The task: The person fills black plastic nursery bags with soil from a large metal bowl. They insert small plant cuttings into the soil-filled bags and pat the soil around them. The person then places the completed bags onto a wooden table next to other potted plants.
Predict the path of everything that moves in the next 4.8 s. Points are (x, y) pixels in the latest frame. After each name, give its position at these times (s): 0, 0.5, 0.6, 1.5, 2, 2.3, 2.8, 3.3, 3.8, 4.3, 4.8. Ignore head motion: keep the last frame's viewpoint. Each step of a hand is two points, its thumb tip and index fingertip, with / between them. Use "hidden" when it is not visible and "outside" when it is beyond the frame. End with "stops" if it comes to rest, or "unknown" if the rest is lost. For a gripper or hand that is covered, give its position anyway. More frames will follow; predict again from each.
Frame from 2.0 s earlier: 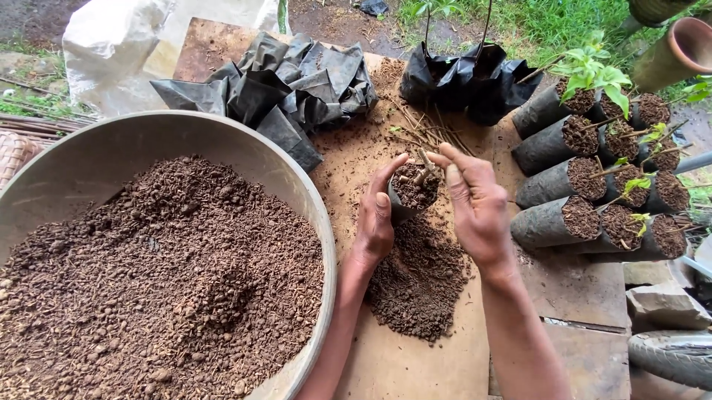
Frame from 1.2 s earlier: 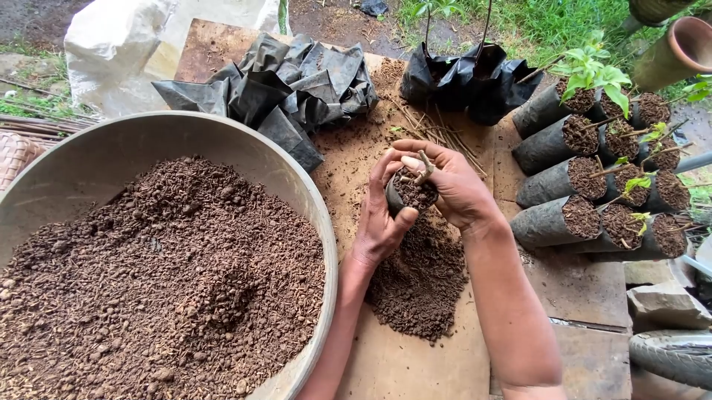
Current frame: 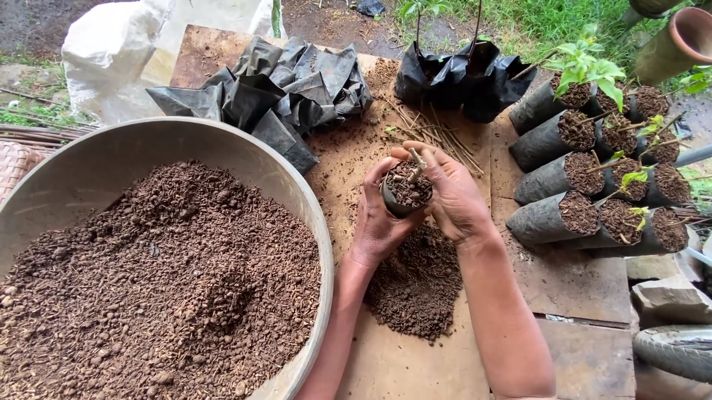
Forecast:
left hand: (433, 209)/(393, 160) (383, 199)/(389, 152) (357, 189)/(388, 156) (382, 199)/(399, 159) (328, 193)/(371, 165) (328, 189)/(372, 167) (339, 191)/(384, 166) (382, 212)/(401, 156) (394, 208)/(396, 156) (397, 206)/(403, 167) (399, 206)/(401, 171)
right hand: (423, 152)/(408, 142) (422, 227)/(421, 163) (392, 225)/(397, 173) (385, 226)/(421, 156) (408, 273)/(378, 250) (437, 265)/(409, 247) (418, 300)/(393, 284) (443, 172)/(436, 156) (419, 152)/(415, 133) (406, 153)/(398, 140) (419, 158)/(409, 143)

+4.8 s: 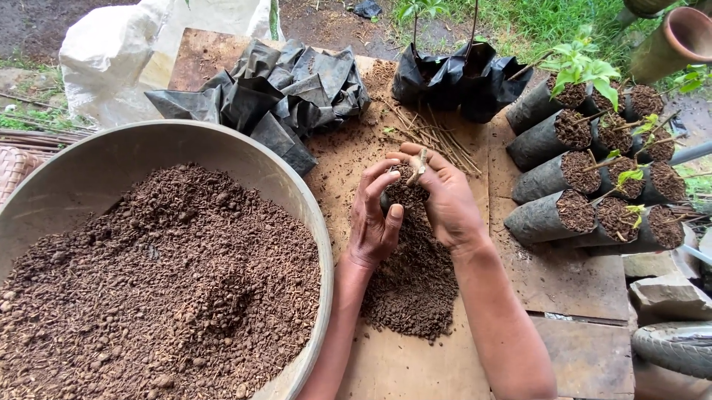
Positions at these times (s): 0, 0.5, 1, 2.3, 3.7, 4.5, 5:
left hand: (396, 207)/(398, 172) (404, 205)/(405, 186) (419, 220)/(383, 172) (419, 212)/(393, 160) (418, 213)/(393, 160) (420, 210)/(402, 177) (415, 216)/(392, 166)
right hand: (416, 159)/(405, 145) (420, 167)/(410, 150) (419, 178)/(419, 151) (418, 180)/(415, 154) (436, 180)/(428, 156) (435, 194)/(431, 158) (403, 226)/(393, 183)

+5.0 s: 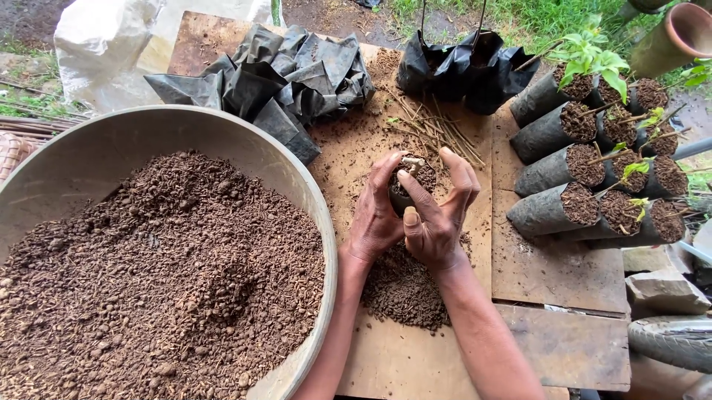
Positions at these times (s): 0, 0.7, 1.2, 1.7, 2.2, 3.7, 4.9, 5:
left hand: (419, 206)/(397, 155) (376, 205)/(389, 141) (364, 189)/(392, 147) (377, 190)/(403, 147) (381, 192)/(402, 146) (357, 189)/(396, 161) (419, 208)/(424, 177) (417, 207)/(423, 177)
right hand: (409, 216)/(398, 172) (392, 218)/(423, 141) (383, 205)/(419, 145) (377, 211)/(407, 152) (386, 201)/(423, 148) (435, 290)/(408, 281) (452, 162)/(460, 138) (441, 160)/(447, 136)

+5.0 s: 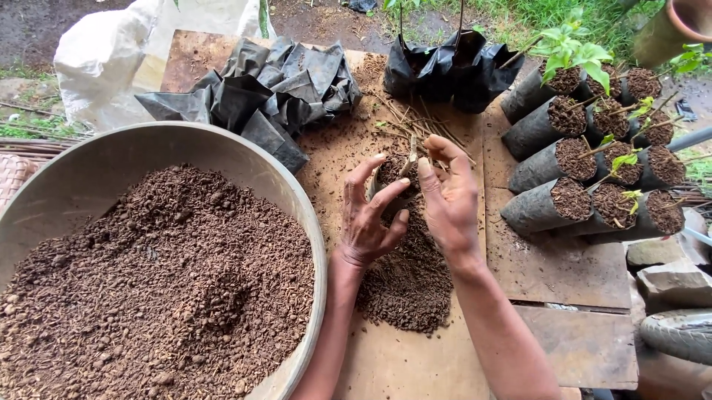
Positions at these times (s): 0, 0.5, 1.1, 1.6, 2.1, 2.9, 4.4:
soil-filled black nursery bag with cutting: (395, 182) (399, 183) (401, 184) (399, 181) (397, 181) (398, 184) (504, 243)
left hand: (404, 210)/(408, 180) (403, 206)/(410, 180) (404, 212)/(406, 179) (392, 199)/(395, 173) (392, 200)/(393, 174) (376, 205)/(391, 163) (348, 177)/(379, 163)
right hand: (423, 162)/(428, 138) (432, 152)/(418, 135) (440, 157)/(421, 140) (417, 159)/(415, 139) (417, 165)/(413, 144) (416, 172)/(409, 148) (463, 261)/(513, 226)

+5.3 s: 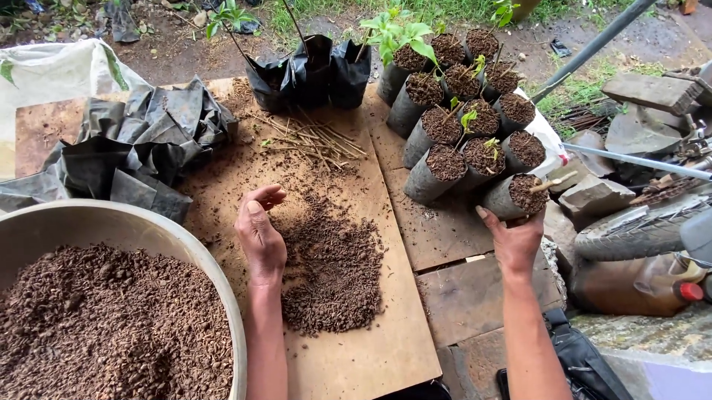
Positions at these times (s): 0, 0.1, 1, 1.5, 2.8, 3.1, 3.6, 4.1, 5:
soil-filled black nursery bag with cutting: (516, 197) (513, 194) (510, 192) (508, 194) (460, 204) stops
empty black plastic nursery bag: (150, 197) (150, 197) (150, 197) (150, 197) (150, 185) (145, 183) (290, 183) (311, 185) (305, 175)
left hand: (251, 202)/(282, 188) (254, 201)/(283, 188) (252, 199)/(284, 188) (253, 200)/(283, 187) (227, 212)/(251, 219) (233, 207)/(255, 216) (314, 224)/(261, 161) (310, 230)/(293, 167) (283, 206)/(289, 171)
right hand: (478, 207)/(530, 185) (476, 205)/(531, 183) (475, 210)/(528, 195) (473, 211)/(525, 197) (170, 201)/(178, 187) (167, 198)/(175, 189) (299, 180)/(304, 173) (315, 179)/(317, 165) (310, 190)/(317, 182)

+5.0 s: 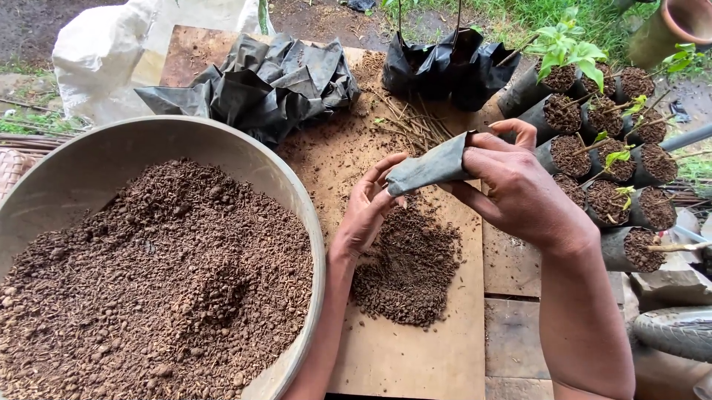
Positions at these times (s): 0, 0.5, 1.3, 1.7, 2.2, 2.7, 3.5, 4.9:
empty black plastic nursery bag: (431, 168) (446, 168) (389, 170) (450, 208) (371, 213) (344, 195) (364, 165) (375, 175)
left hand: (399, 191)/(404, 159) (403, 187)/(400, 182) (408, 194)/(373, 147) (451, 224)/(412, 181) (396, 226)/(334, 198) (382, 202)/(319, 188) (375, 188)/(338, 157) (398, 203)/(354, 139)
right hand: (440, 185)/(450, 179) (454, 206)/(468, 193) (398, 203)/(413, 176) (379, 297)/(368, 280) (377, 249)/(372, 241) (402, 239)/(394, 220) (389, 233)/(392, 198) (427, 176)/(413, 147)

